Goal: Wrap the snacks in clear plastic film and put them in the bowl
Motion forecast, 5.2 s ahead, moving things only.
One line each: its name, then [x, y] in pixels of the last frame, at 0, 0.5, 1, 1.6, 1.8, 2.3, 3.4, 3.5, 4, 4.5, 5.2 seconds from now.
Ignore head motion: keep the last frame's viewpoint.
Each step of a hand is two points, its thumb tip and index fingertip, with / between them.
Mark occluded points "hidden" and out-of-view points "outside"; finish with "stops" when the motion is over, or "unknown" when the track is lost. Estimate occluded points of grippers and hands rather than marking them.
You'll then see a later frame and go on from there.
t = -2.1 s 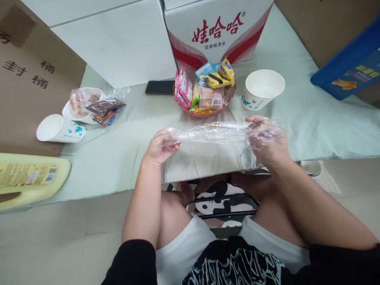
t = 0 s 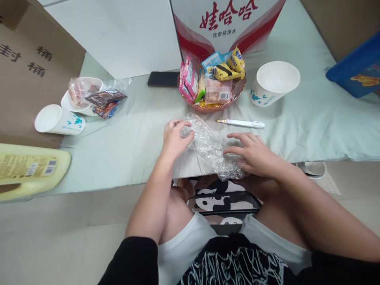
clear plastic film: [209, 147] [203, 152] [212, 155] [212, 147] [218, 150] [218, 151] [215, 155] [214, 154] [214, 142] [215, 142] [217, 134]
left hand: [189, 134]/[190, 128] [188, 134]/[189, 130] [194, 138]/[198, 128] [194, 132]/[183, 107] [203, 132]/[204, 122] [211, 138]/[208, 131] [206, 133]/[202, 140] [208, 138]/[201, 137] [207, 137]/[199, 124] [203, 131]/[198, 130] [206, 134]/[200, 128]
right hand: [240, 158]/[225, 155] [225, 177]/[221, 183] [225, 192]/[219, 192] [221, 146]/[227, 146] [224, 139]/[233, 138] [226, 134]/[234, 135] [231, 148]/[228, 151] [234, 146]/[228, 150] [228, 138]/[235, 120] [226, 135]/[230, 135] [231, 134]/[228, 128]

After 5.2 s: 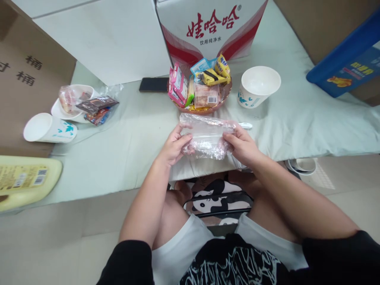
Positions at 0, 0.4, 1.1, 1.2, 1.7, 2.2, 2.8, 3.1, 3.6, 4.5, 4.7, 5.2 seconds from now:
clear plastic film: [207, 136] [205, 143] [207, 145] [208, 147] [209, 148] [226, 131] [255, 98] [268, 82] [262, 84] stops
clear plastic film: [104, 98] [104, 98] [104, 98] [104, 98] [104, 98] [104, 98] [104, 98] [104, 98] [104, 98] [104, 98] [104, 98] [109, 111]
brown chocolate snack packs: [96, 105] [96, 105] [96, 105] [96, 105] [96, 105] [96, 105] [96, 105] [96, 105] [96, 105] [96, 105] [96, 105] [108, 114]
left hand: [196, 137]/[190, 131] [194, 139]/[186, 137] [207, 142]/[206, 141] [210, 147]/[211, 143] [202, 136]/[203, 141] [224, 140]/[215, 134] [250, 88]/[259, 81] [253, 86]/[263, 77] [282, 78]/[273, 79] [118, 130]/[119, 141] [117, 134]/[116, 143] [117, 133]/[116, 142]
right hand: [219, 136]/[216, 130] [217, 140]/[220, 139] [209, 145]/[211, 134] [208, 145]/[209, 140] [219, 142]/[219, 148] [229, 131]/[226, 130] [243, 116]/[239, 116] [238, 117]/[234, 116] [235, 119]/[233, 119] [149, 128]/[141, 126] [117, 117]/[99, 107] [119, 118]/[101, 111]

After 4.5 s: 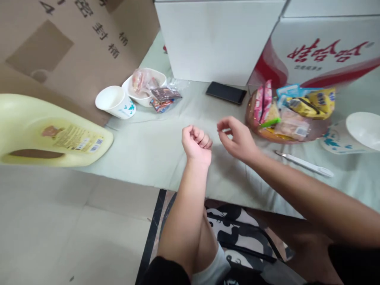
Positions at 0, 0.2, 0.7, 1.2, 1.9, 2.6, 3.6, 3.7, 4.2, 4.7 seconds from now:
clear plastic film: [172, 89] [172, 89] [169, 100] [244, 97] [243, 148] [256, 153] [253, 157] [258, 156] [254, 150] [245, 144]
brown chocolate snack packs: [166, 94] [166, 94] [171, 102] [234, 113] [256, 161] [265, 161] [261, 158] [267, 159] [263, 156] [253, 149]
left hand: [192, 126]/[194, 138] [185, 128]/[186, 138] [185, 127]/[186, 137] [217, 132]/[222, 142] [258, 151]/[255, 142] [268, 154]/[266, 143] unknown
right hand: [220, 134]/[215, 129] [182, 109]/[171, 95] [179, 110]/[167, 98] [233, 121]/[248, 99] [270, 182]/[265, 179] [263, 176]/[259, 178] [267, 164]/[262, 161] [269, 164]/[265, 162] [274, 168]/[265, 158] [304, 162]/[299, 153]

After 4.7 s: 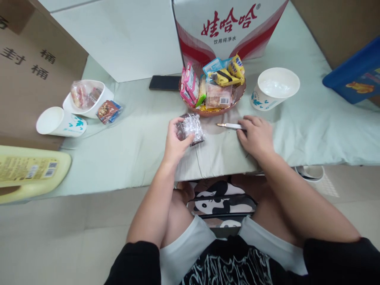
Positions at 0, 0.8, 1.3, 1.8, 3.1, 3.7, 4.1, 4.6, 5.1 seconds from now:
clear plastic film: [191, 128] [193, 125] [189, 128] [201, 140] [202, 152] [194, 146] [193, 145] [193, 141] [196, 141]
brown chocolate snack packs: [190, 131] [191, 129] [187, 130] [206, 144] [206, 139] [203, 139] [205, 138] [208, 138] [223, 130]
white craft knife: [237, 127] [208, 141] [232, 131] [243, 134] stops
left hand: [196, 134]/[183, 122] [200, 134]/[183, 121] [195, 134]/[174, 117] [185, 130]/[186, 136] [183, 148]/[182, 152] [191, 137]/[189, 141] [193, 134]/[187, 137] [189, 140]/[187, 140] [180, 137]/[180, 137]
right hand: [239, 128]/[237, 122] [205, 149]/[207, 151] [232, 136]/[230, 133] [223, 148]/[218, 127] [215, 164]/[216, 160] [211, 141]/[206, 138] [209, 150]/[201, 128] [212, 147]/[201, 131] [222, 138]/[217, 124]

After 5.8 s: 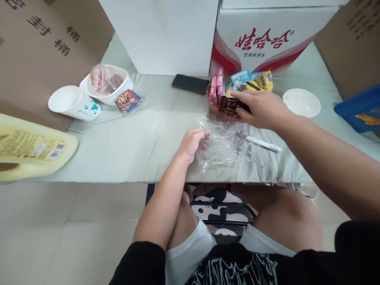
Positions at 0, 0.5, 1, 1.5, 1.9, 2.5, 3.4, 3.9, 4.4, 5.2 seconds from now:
clear plastic film: [223, 144] [218, 144] [224, 145] [226, 146] [228, 147] [222, 149] [237, 149] [242, 151] [242, 154] [235, 148]
left hand: [206, 137]/[207, 138] [206, 135]/[207, 137] [204, 140]/[197, 130] [200, 149]/[203, 153] [202, 151]/[201, 155] [188, 144]/[191, 126] [200, 131]/[198, 120] [206, 135]/[201, 131] [207, 127]/[198, 127] [200, 127]/[194, 133]
right hand: [234, 113]/[227, 100] [237, 149]/[231, 131] [248, 157]/[243, 158] [251, 166]/[246, 164] [257, 167]/[255, 164] [256, 148]/[257, 146] [269, 139]/[271, 137] [274, 137]/[275, 137] [271, 139]/[272, 139] unknown

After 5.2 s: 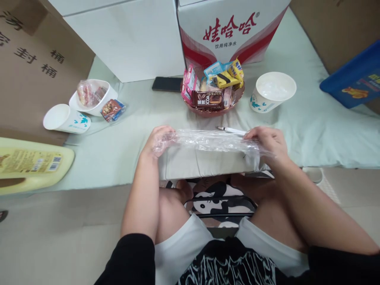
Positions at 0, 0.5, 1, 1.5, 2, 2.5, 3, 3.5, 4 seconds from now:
clear plastic film: [212, 142] [212, 165] [212, 176] [211, 144] [209, 155] [212, 145] [210, 144] [213, 148] [233, 141]
left hand: [173, 127]/[171, 133] [183, 144]/[183, 136] [186, 132]/[188, 117] [204, 141]/[205, 138] [194, 142]/[195, 141] [194, 147]/[194, 119] [205, 140]/[204, 137] [199, 133]/[202, 140] [229, 127]/[225, 116]

